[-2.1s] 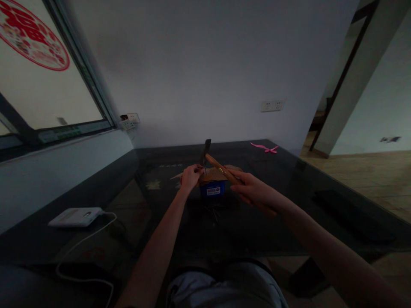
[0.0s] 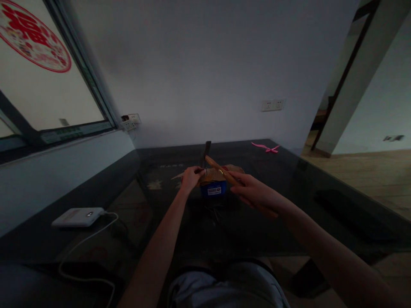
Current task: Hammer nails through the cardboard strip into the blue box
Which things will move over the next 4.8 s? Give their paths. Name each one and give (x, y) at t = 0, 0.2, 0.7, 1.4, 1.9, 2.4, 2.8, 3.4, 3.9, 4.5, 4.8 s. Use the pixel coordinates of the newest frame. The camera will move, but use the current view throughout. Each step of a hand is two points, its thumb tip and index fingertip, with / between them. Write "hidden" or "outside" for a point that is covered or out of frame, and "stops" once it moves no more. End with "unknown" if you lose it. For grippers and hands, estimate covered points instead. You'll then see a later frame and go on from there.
wooden-handled hammer: (231, 178) (232, 175) (231, 176) (232, 176) (230, 177) (231, 179) (231, 177) (231, 177) (233, 177) (244, 174) (244, 177)
right hand: (232, 191)/(222, 174) (234, 188)/(225, 169) (233, 189)/(225, 174) (234, 190)/(225, 174) (233, 191)/(224, 175) (233, 190)/(223, 175) (234, 190)/(223, 173) (234, 189)/(224, 172) (235, 190)/(225, 173) (246, 187)/(241, 172) (247, 189)/(239, 177)

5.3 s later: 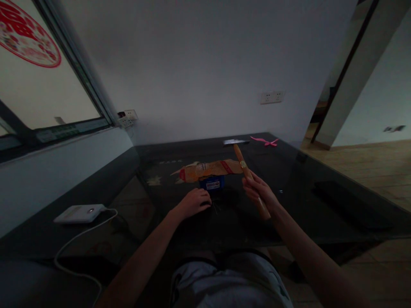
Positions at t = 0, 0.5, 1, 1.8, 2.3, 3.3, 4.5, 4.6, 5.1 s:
wooden-handled hammer: (247, 172) (247, 172) (246, 173) (246, 174) (245, 175) (239, 169) (233, 170) stops
small metal nail: hidden (211, 202) (205, 166) stops
left hand: (209, 205)/(210, 204) (208, 205)/(209, 203) (205, 167)/(204, 166) (208, 163)/(207, 162) (207, 164)/(207, 163) stops
right hand: (246, 178)/(242, 172) (246, 179)/(243, 172) (245, 180)/(243, 172) (244, 181)/(241, 172) (243, 181)/(241, 173) (238, 180)/(234, 165) (236, 181)/(224, 168) stops

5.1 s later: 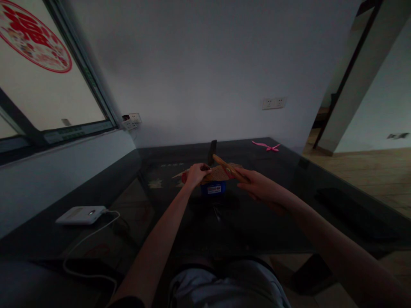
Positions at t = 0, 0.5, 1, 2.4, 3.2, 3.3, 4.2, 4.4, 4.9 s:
wooden-handled hammer: (236, 174) (235, 174) (238, 175) (247, 179) (246, 179) stops
small metal nail: hidden hidden hidden hidden (207, 210) (209, 209) (212, 166) stops
left hand: (210, 171)/(210, 169) (210, 171)/(210, 169) (211, 171)/(210, 169) (218, 211)/(212, 211) (203, 213)/(205, 214) (206, 214)/(208, 214) (212, 166)/(212, 165) (212, 168)/(212, 167) (212, 169)/(211, 168)
right hand: (239, 187)/(227, 172) (239, 187)/(228, 172) (238, 187)/(233, 173) (245, 188)/(242, 174) stops

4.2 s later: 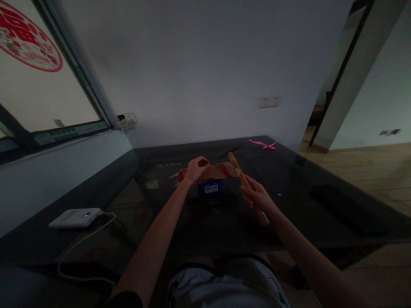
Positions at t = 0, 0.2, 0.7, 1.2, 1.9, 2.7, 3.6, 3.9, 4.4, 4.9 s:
wooden-handled hammer: (242, 178) (242, 178) (240, 177) (239, 171) (234, 170) stops
right hand: (240, 187)/(239, 174) (240, 187)/(238, 174) (238, 187)/(236, 174) (237, 182)/(234, 168) (236, 182)/(225, 168) stops

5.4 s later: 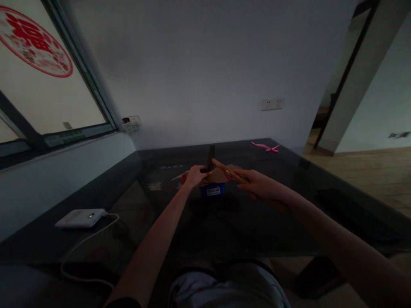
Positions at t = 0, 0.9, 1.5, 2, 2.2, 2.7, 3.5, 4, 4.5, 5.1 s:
wooden-handled hammer: (234, 175) (235, 171) (229, 179) (231, 177) (235, 172) (253, 176) (255, 179) (255, 179) (252, 179) (251, 180)
small metal nail: hidden hidden hidden hidden hidden hidden hidden (223, 208) (208, 163) (214, 167)
left hand: (211, 172)/(210, 171) (205, 173)/(205, 169) (205, 172)/(203, 172) (204, 173)/(204, 172) (205, 173)/(205, 172) (202, 171)/(203, 165) (222, 216)/(222, 215) (222, 208)/(227, 207) (208, 163)/(208, 162) (214, 167)/(214, 167)
right hand: (239, 187)/(228, 172) (237, 183)/(228, 168) (230, 189)/(220, 173) (231, 188)/(221, 173) (235, 184)/(228, 169) (253, 183)/(249, 172) (253, 183)/(253, 180) (253, 184)/(251, 179) (250, 185)/(247, 177) (250, 186)/(246, 179)

